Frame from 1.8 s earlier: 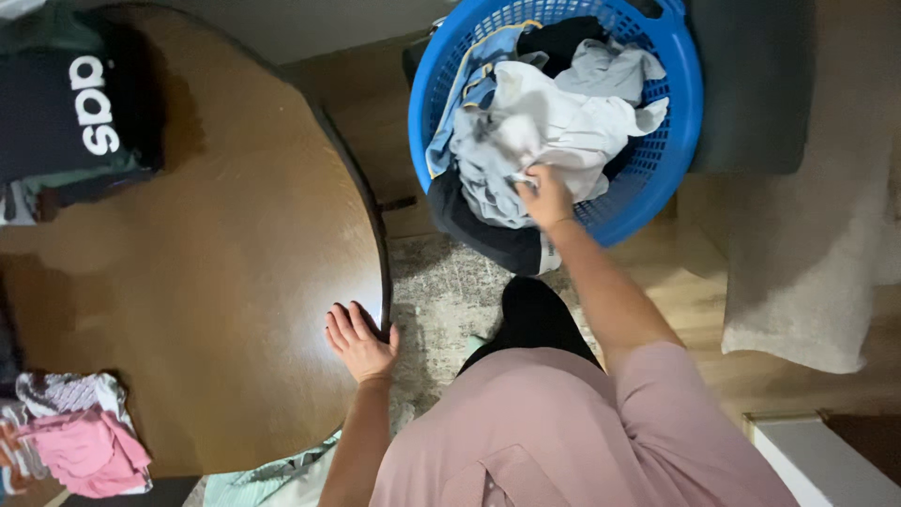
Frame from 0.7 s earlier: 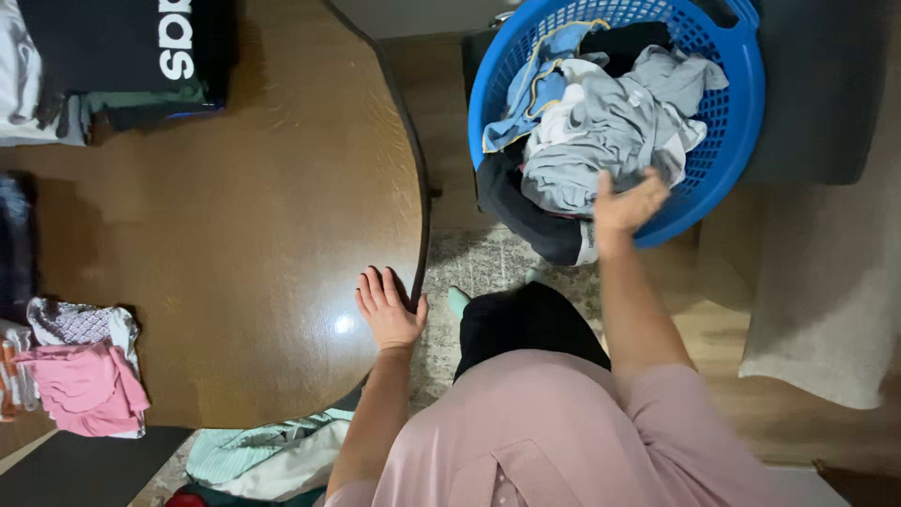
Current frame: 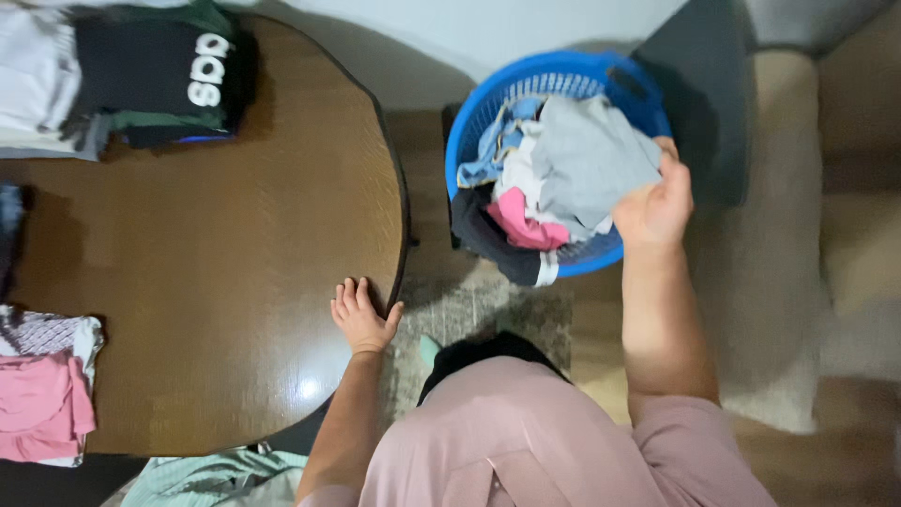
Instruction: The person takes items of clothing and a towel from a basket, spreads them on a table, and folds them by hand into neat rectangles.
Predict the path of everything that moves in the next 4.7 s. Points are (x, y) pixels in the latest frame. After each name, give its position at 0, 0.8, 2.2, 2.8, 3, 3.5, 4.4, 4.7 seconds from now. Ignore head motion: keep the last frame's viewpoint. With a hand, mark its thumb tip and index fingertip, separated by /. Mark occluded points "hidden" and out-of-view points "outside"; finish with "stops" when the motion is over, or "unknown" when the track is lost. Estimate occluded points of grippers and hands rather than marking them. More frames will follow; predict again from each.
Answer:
gray tank top: (591, 162) (376, 295) (260, 332) (236, 346) (160, 363) (130, 350) outside (212, 280)
left hand: (401, 307)/(362, 278) (265, 370)/(271, 351) (230, 387)/(246, 385) (171, 420)/(163, 426) (85, 465)/(70, 474) (38, 489)/(38, 490) outside (216, 391)/(220, 394)
right hand: (658, 152)/(648, 160) (444, 200)/(446, 207) (277, 341)/(281, 312) (237, 287)/(247, 283) (176, 231)/(179, 226) (157, 196)/(145, 184) (89, 95)/(68, 97) (319, 229)/(307, 235)

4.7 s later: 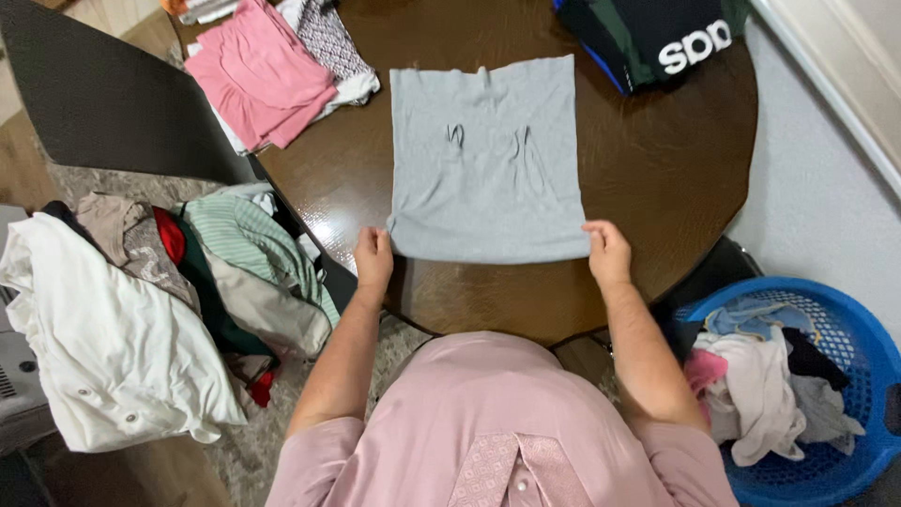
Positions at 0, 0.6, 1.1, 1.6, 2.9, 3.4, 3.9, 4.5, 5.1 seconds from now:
gray tank top: (486, 166) (502, 189) (504, 185) (507, 185) (503, 188) (503, 192) (496, 231) (499, 206) (501, 191)
left hand: (382, 229)/(381, 234) (393, 276)/(392, 273) (463, 165)/(464, 165) (477, 150)/(483, 142) (404, 271)/(400, 272) (424, 293)/(424, 281) (391, 278)/(389, 277) (394, 170)/(394, 167) (481, 196)/(476, 163)
right hand: (595, 231)/(585, 225) (598, 273)/(598, 259) (472, 260)/(467, 230) (474, 263)/(470, 232) (535, 275)/(546, 243) (591, 293)/(585, 282) (615, 293)/(610, 289) (603, 171)/(600, 161) (486, 194)/(492, 159)

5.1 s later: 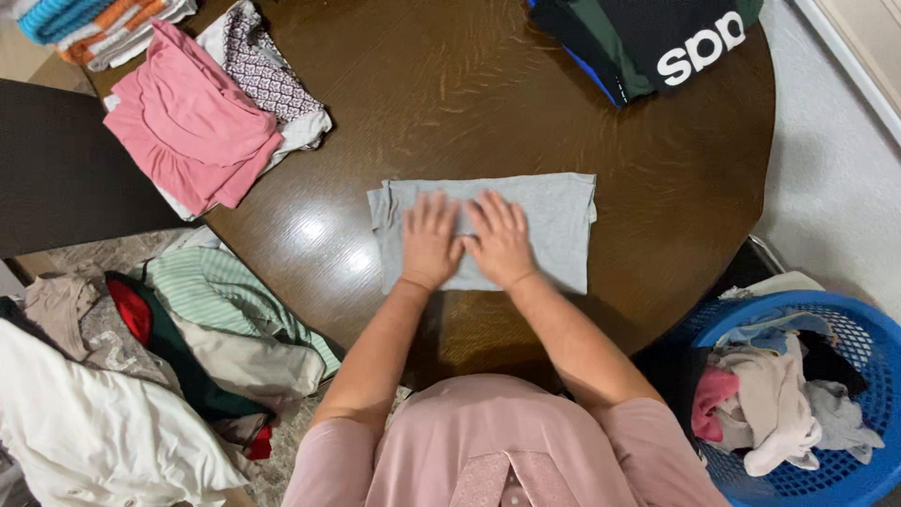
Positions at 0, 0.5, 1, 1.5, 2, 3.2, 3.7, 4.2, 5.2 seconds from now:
gray tank top: (486, 232) (487, 222) (484, 207) (477, 240) (479, 262) (516, 261) (523, 259) (509, 264) (513, 270)
left hand: (463, 239)/(454, 203) (396, 217)/(388, 179) (385, 191)/(385, 173) (389, 287)/(390, 287) (387, 258)/(363, 255) (468, 263)/(465, 243) (461, 235)/(441, 235) (458, 260)/(447, 246) (486, 272)/(484, 251)
right hand: (469, 237)/(471, 200) (566, 196)/(568, 141) (580, 182)/(576, 164) (580, 267)/(561, 259) (494, 289)/(481, 246) (490, 260)/(504, 233) (488, 265)/(500, 231) (501, 279)/(505, 249) (534, 292)/(552, 266)

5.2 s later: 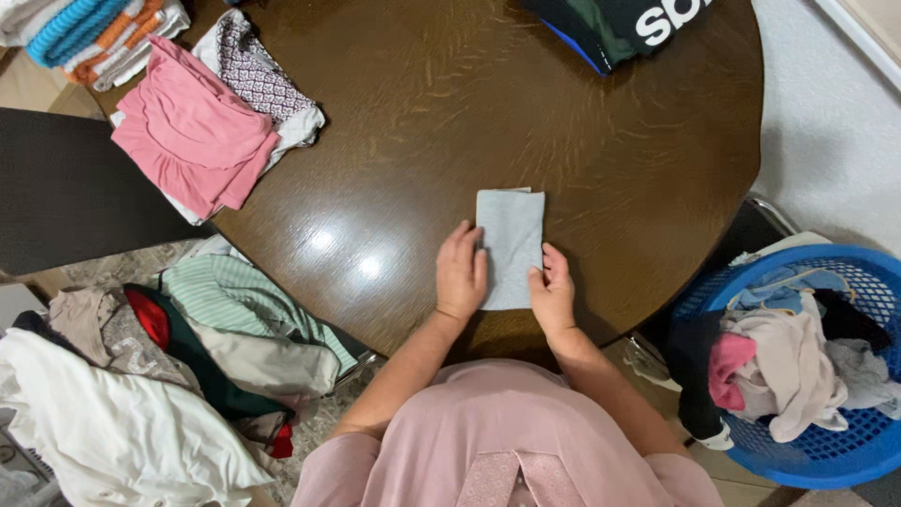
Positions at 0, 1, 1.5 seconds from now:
gray tank top: (510, 248) (463, 197) (479, 74)
left hand: (482, 250)/(479, 229) (493, 254)/(481, 203) (520, 133)/(501, 91)

